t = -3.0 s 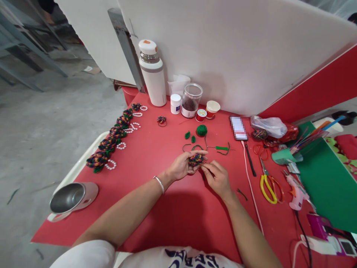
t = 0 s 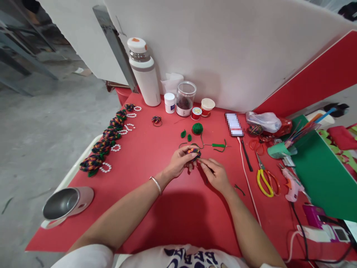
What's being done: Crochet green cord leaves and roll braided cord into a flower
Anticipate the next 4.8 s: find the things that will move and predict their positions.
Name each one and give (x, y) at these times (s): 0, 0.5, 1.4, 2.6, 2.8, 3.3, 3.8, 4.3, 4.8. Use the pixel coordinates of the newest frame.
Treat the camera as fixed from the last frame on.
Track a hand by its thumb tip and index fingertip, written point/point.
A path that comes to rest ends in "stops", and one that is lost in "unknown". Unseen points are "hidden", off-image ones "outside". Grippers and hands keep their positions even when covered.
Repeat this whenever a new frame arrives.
needle with red thread: (199, 160) (201, 161) (202, 162) (202, 159) (203, 159) (201, 159) (204, 157) (198, 149) (200, 143)
left hand: (196, 153)/(198, 148) (195, 152)/(198, 147) (196, 151)/(193, 153) (195, 153)/(195, 150) (196, 154)/(193, 149) (197, 154)/(192, 150) (200, 157)/(194, 153) (200, 158)/(196, 155) (199, 158)/(195, 157)
right hand: (203, 164)/(197, 160) (207, 165)/(200, 162) (205, 164)/(200, 165) (203, 161)/(201, 164) (204, 162)/(201, 163) (203, 161)/(201, 161) (206, 160)/(205, 159) (198, 148)/(197, 151) (199, 138)/(199, 142)

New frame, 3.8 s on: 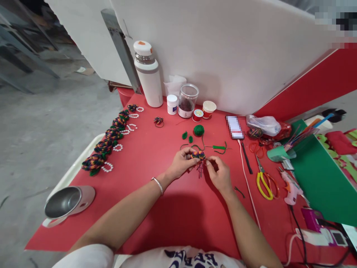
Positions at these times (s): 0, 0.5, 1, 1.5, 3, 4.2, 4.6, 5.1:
needle with red thread: (205, 159) (199, 151) (202, 145) (217, 125) (219, 126) (211, 163) (211, 161) (213, 157)
left hand: (201, 159)/(195, 154) (202, 159)/(197, 157) (201, 159)/(197, 158) (202, 160)/(198, 160) (201, 161)/(199, 159) (199, 157)/(200, 151) (200, 156)/(201, 153) (202, 163)/(203, 159)
right hand: (207, 162)/(207, 161) (200, 149)/(199, 153) (202, 140)/(201, 144) (211, 129)/(212, 135) (213, 133)/(210, 137) (217, 162)/(214, 163) (216, 163)/(213, 165) (220, 157)/(217, 159)

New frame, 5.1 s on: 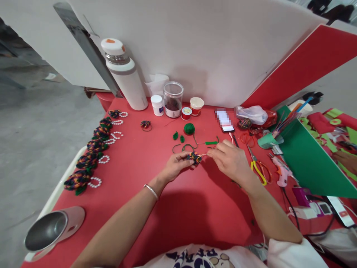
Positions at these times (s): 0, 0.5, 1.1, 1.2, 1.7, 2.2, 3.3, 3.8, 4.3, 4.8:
multicolored braided cord flower: (195, 158) (196, 165) (195, 167) (194, 167) (196, 167) (195, 168) (197, 166) (196, 166) (194, 164) (192, 156)
left hand: (195, 162)/(196, 158) (195, 161)/(195, 165) (195, 164)/(194, 168) (195, 164)/(195, 168) (196, 164)/(196, 169) (196, 165)/(197, 168) (197, 164)/(197, 166) (196, 164)/(196, 166) (195, 162)/(195, 162) (194, 158)/(192, 156)
right hand: (212, 153)/(209, 156) (211, 149)/(207, 153) (210, 151)/(205, 155) (210, 151)/(204, 156) (212, 151)/(204, 157) (210, 152)/(202, 157) (205, 158)/(200, 161) (212, 154)/(205, 157) (199, 167)/(196, 160) (194, 163)/(191, 165)

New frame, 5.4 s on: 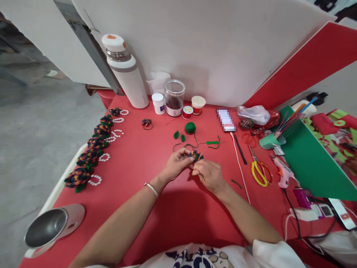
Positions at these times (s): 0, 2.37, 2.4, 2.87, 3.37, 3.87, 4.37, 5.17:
multicolored braided cord flower: (196, 156) (195, 173) (195, 174) (192, 173) (194, 178) (192, 181) (194, 175) (196, 176)
needle with red thread: hidden (192, 141) (191, 143) hidden hidden hidden (223, 149) (210, 170)
right hand: (193, 169)/(193, 173) (195, 160)/(189, 157) (195, 158)/(189, 156) (201, 158)/(195, 161) (199, 165)/(190, 167) (195, 178)/(191, 179) (223, 156)/(219, 160) (213, 165)/(223, 174)

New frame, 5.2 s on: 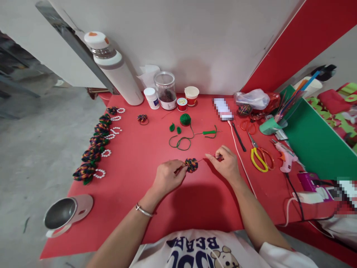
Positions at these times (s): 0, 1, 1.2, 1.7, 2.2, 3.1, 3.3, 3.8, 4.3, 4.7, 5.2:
multicolored braided cord flower: (191, 165) (184, 156) (180, 158) (178, 158) (182, 151) (198, 156) (198, 156) (199, 159) (198, 158) (198, 156) (197, 154)
needle with red thread: (205, 158) (189, 201) (181, 200) (188, 183) (199, 156) hidden hidden hidden hidden hidden hidden
left hand: (186, 167)/(186, 170) (182, 159)/(181, 164) (178, 161)/(177, 164) (178, 161)/(175, 164) (182, 156)/(176, 159) (195, 153)/(193, 151) (196, 158)/(193, 154) (197, 159)/(194, 154) (194, 153)/(194, 154) (195, 153)/(192, 152) (196, 156)/(194, 152)
right hand: (207, 153)/(218, 161) (183, 188)/(194, 192) (181, 185)/(180, 185) (191, 169)/(184, 167) (204, 154)/(198, 144) (198, 158)/(198, 154) (200, 156)/(199, 154) (205, 151)/(200, 155) (202, 153)/(198, 154) (203, 152)/(200, 150) (203, 154)/(201, 151)

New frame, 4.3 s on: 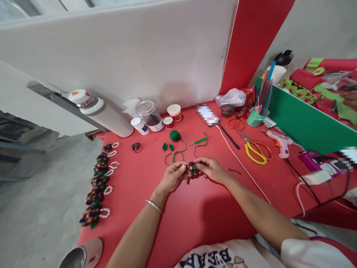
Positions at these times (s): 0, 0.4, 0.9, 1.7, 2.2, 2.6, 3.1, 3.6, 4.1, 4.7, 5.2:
left hand: (186, 166)/(189, 167) (187, 167)/(186, 165) (190, 168)/(188, 165) (190, 166)/(189, 167) (186, 164)/(187, 164) (187, 165)/(187, 166) (187, 165)/(190, 166) (187, 166)/(188, 164) (186, 165)/(185, 162) stops
right hand: (195, 165)/(193, 166) (196, 163)/(193, 161) (196, 165)/(194, 162) (195, 169)/(192, 164) (196, 164)/(194, 156) (196, 165)/(194, 158) (197, 163)/(195, 157) (197, 163)/(193, 158) (195, 169)/(192, 155) (196, 166)/(193, 154) (196, 164)/(192, 157)

